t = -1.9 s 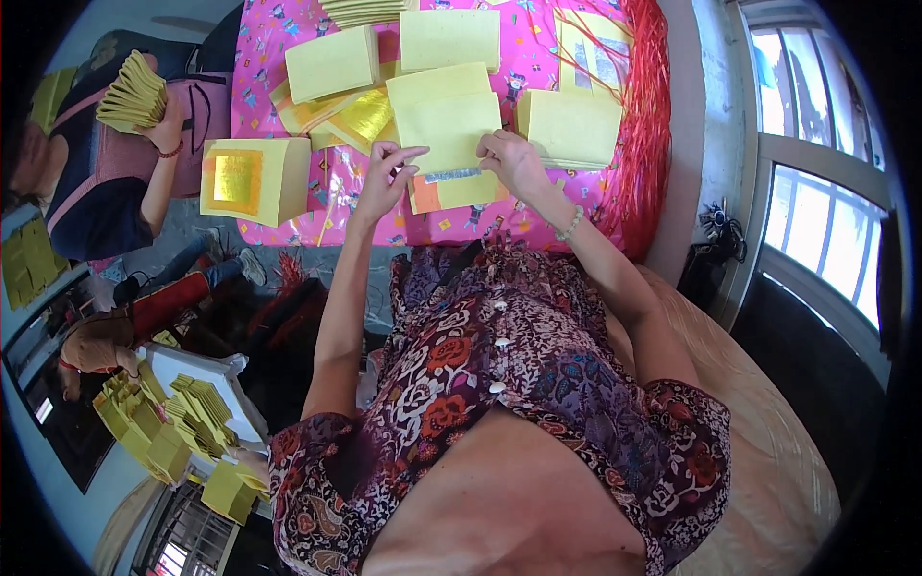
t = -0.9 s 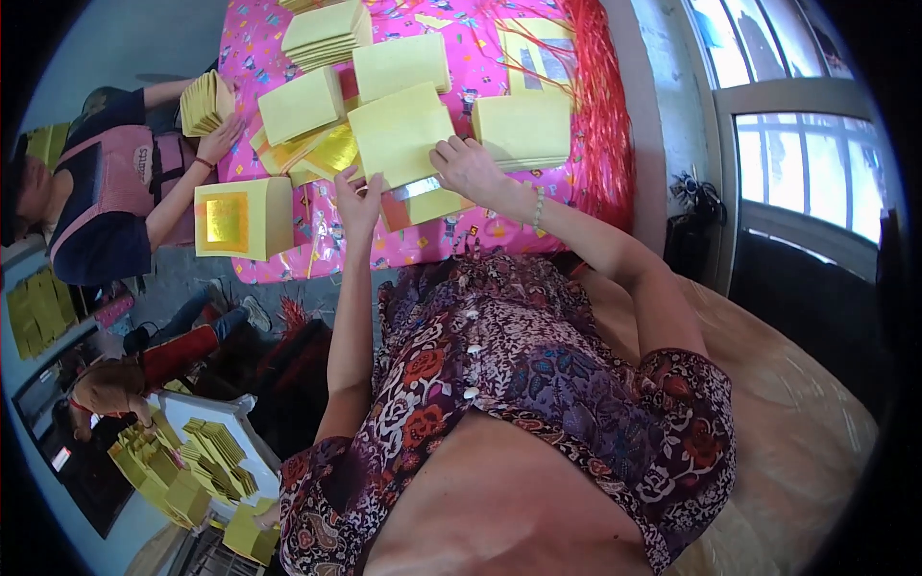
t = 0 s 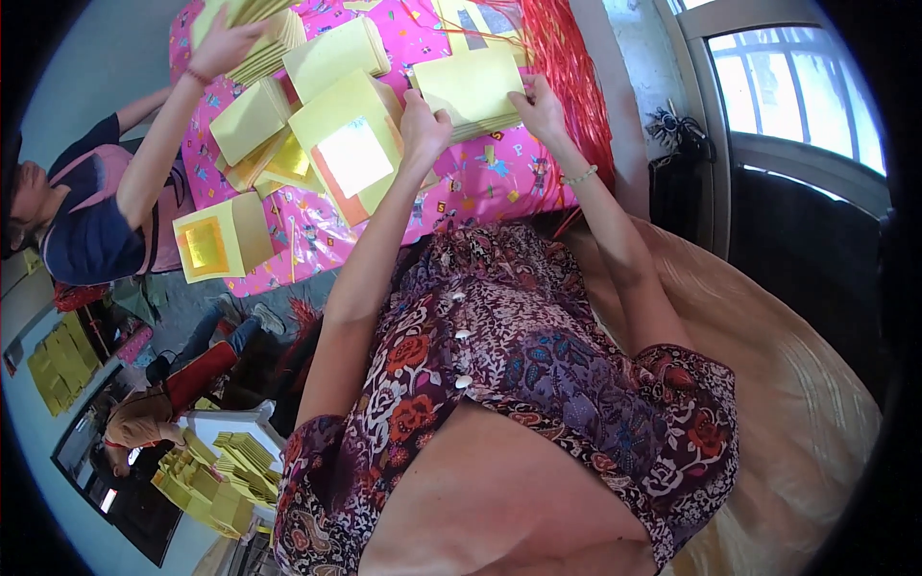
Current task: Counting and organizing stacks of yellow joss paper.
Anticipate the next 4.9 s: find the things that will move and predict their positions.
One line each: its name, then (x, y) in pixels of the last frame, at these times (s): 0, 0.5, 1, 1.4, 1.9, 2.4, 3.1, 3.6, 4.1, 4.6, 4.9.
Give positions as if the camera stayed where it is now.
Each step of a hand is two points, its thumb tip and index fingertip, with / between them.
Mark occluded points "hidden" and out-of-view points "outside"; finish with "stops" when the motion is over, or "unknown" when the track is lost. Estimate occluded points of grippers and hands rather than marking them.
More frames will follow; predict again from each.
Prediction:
folded yellow joss paper packet: (467, 86) (452, 93) (417, 104) (412, 101) (412, 103) (386, 113) stops
folded yellow joss paper packet: hidden hidden hidden hidden hidden hidden (317, 173) (325, 174) (327, 172) (315, 173) (296, 184)
left hand: (440, 110)/(420, 95) (429, 122)/(408, 106) (406, 134)/(384, 116) (404, 129)/(376, 105) (410, 143)/(412, 115) (393, 159)/(390, 136) (340, 225)/(328, 202) (340, 217)/(339, 210) (339, 210)/(341, 207) (328, 215)/(331, 211) (302, 232)/(289, 206)
right hand: (510, 94)/(522, 81) (492, 96)/(503, 62) (453, 147)/(403, 76) (449, 140)/(400, 75) (436, 127)/(427, 81) (423, 130)/(414, 95) (368, 207)/(350, 183) (366, 195)/(371, 185) (364, 192)/(369, 183) (351, 193)/(357, 182) (329, 197)/(335, 185)

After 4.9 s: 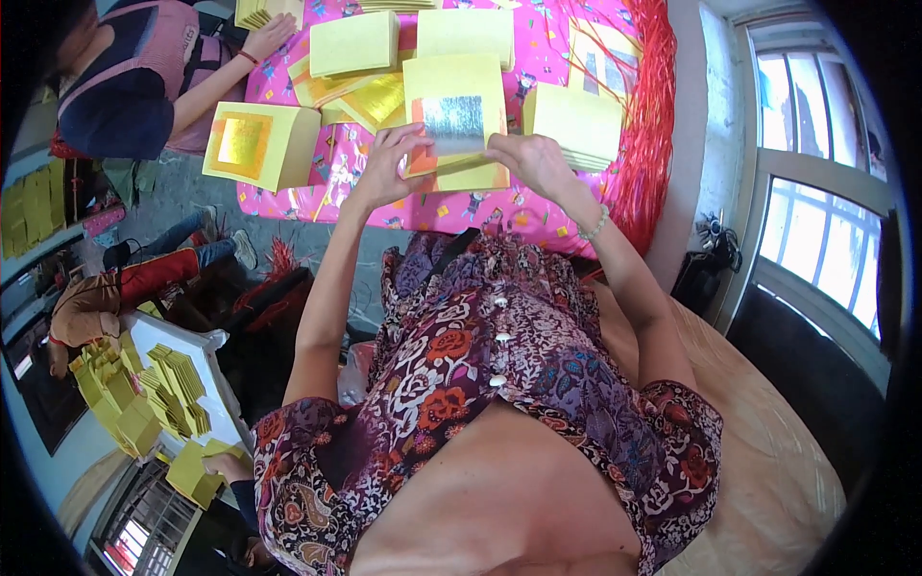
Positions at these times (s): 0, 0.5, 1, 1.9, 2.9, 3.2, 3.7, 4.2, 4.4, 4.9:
folded yellow joss paper packet: (455, 127) (436, 100) (441, 79) (442, 65) (467, 85) (467, 90) (462, 87) (470, 84) stops
left hand: (425, 173)/(431, 142) (399, 125)/(394, 109) (405, 102)/(378, 85) (401, 82)/(372, 65) (428, 100)/(428, 91) (458, 117)/(444, 99) (465, 124)/(439, 99) (477, 115)/(450, 90) (482, 119)/(455, 94) (475, 120)/(447, 96)
right hand: (490, 156)/(497, 148) (490, 124)/(502, 113) (494, 100)/(516, 112) (494, 78)/(516, 93) (514, 101)/(532, 112) (510, 102)/(532, 116) (477, 125)/(494, 120) (500, 120)/(510, 116) (508, 123)/(518, 120) (490, 120)/(494, 110)

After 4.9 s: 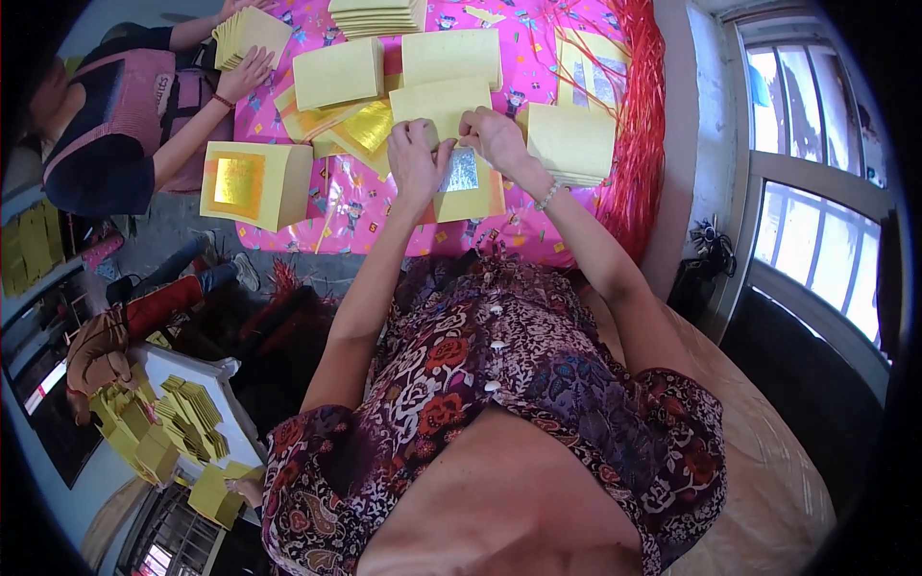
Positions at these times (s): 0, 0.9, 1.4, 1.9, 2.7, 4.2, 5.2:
folded yellow joss paper packet: (442, 111) (452, 119) (461, 112) (494, 108) (610, 136) (564, 129) (545, 122)
left hand: (449, 141)/(422, 121) (418, 153)/(419, 132) (423, 150)/(422, 127) (437, 124)/(409, 115) (561, 145)/(542, 131) (520, 154)/(515, 124) (441, 199)/(441, 174)
right hand: (463, 139)/(467, 130) (475, 146)/(475, 138) (482, 147)/(478, 123) (485, 132)/(491, 125) (601, 140)/(609, 129) (547, 117)/(549, 101) (476, 195)/(473, 169)

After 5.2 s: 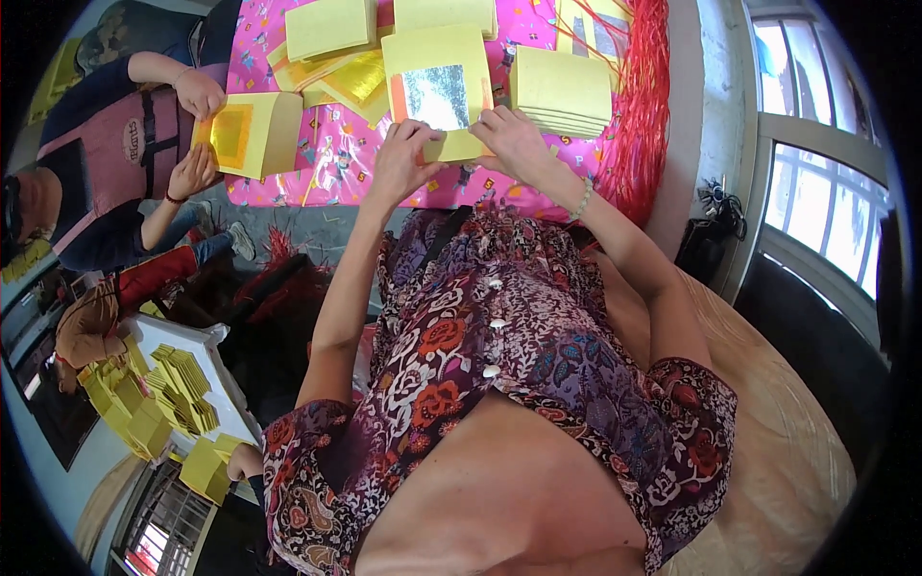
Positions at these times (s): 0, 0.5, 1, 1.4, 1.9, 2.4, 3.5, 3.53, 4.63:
folded yellow joss paper packet: (439, 101) (438, 103) (438, 104) (436, 103) (418, 81) (422, 55) (417, 50) (417, 51) (423, 61)
left hand: (440, 167)/(439, 137) (438, 158)/(439, 151) (437, 150)/(438, 148) (417, 165)/(421, 129) (379, 108)/(373, 93) (383, 84)/(354, 63) (378, 75)/(341, 46) (378, 74)/(341, 46) (392, 87)/(397, 74)
right hand: (481, 162)/(478, 132) (480, 148)/(486, 139) (479, 143)/(484, 135) (476, 132)/(487, 123) (473, 111)/(480, 85) (478, 69)/(508, 77) (476, 55)/(505, 70) (476, 56)/(505, 70) (468, 66)/(499, 78)

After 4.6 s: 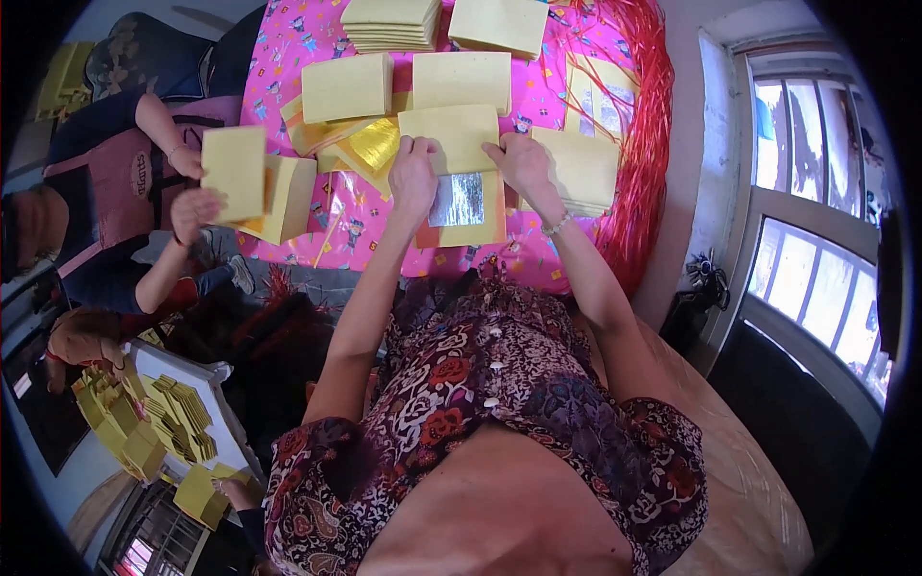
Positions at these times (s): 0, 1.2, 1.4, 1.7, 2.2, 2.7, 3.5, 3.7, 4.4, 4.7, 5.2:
folded yellow joss paper packet: (449, 140) (461, 142) (455, 147) (451, 141) (450, 146) (457, 147) (483, 136) (492, 130) (568, 162) (568, 165) hidden
stack of folded yellow joss paper packets: (573, 174) (573, 174) (573, 174) (573, 174) (573, 174) (573, 174) (573, 174) (573, 174) (573, 174) (566, 177) (554, 168)
left hand: (426, 158)/(430, 148) (466, 168)/(449, 149) (460, 171)/(444, 153) (455, 168)/(440, 148) (419, 177)/(419, 157) (426, 181)/(427, 158) (454, 151)/(417, 148) (464, 151)/(426, 143) (548, 177)/(528, 154) (544, 180)/(531, 161) (537, 179)/(505, 172)
right hand: (482, 146)/(503, 155) (492, 167)/(503, 165) (479, 169)/(490, 163) (468, 169)/(477, 162) (468, 173)/(477, 166) (474, 186)/(480, 164) (501, 167)/(503, 159) (517, 153)/(523, 134) (592, 174)/(608, 162) (590, 177)/(605, 164) (575, 174)/(581, 165)

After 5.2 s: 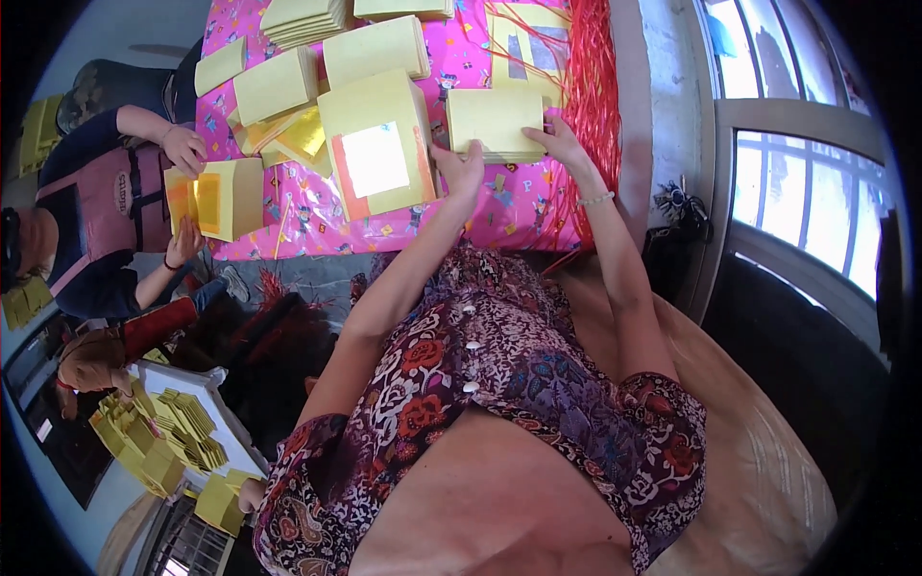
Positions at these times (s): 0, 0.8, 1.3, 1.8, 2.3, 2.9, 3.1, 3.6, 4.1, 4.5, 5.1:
stack of folded yellow joss paper packets: (496, 125) (492, 134) (488, 141) (516, 131) (512, 143) (513, 143) (515, 137) (509, 134) (509, 136) (507, 137) (515, 130)
left hand: (473, 140)/(439, 137) (476, 140)/(442, 133) (478, 142)/(441, 133) (502, 163)/(473, 112) (511, 177)/(470, 116) (510, 173)/(474, 122) (517, 170)/(481, 123) (508, 168)/(474, 121) (507, 170)/(476, 123) (505, 172)/(473, 124) (514, 163)/(476, 121)
right hand: (521, 129)/(531, 118) (484, 121)/(496, 111) (486, 129)/(490, 112) (520, 155)/(521, 111) (512, 172)/(523, 119) (516, 172)/(527, 119) (524, 169)/(542, 106) (501, 176)/(494, 157) (499, 175)/(492, 153) (492, 180)/(483, 156) (567, 125)/(566, 109)

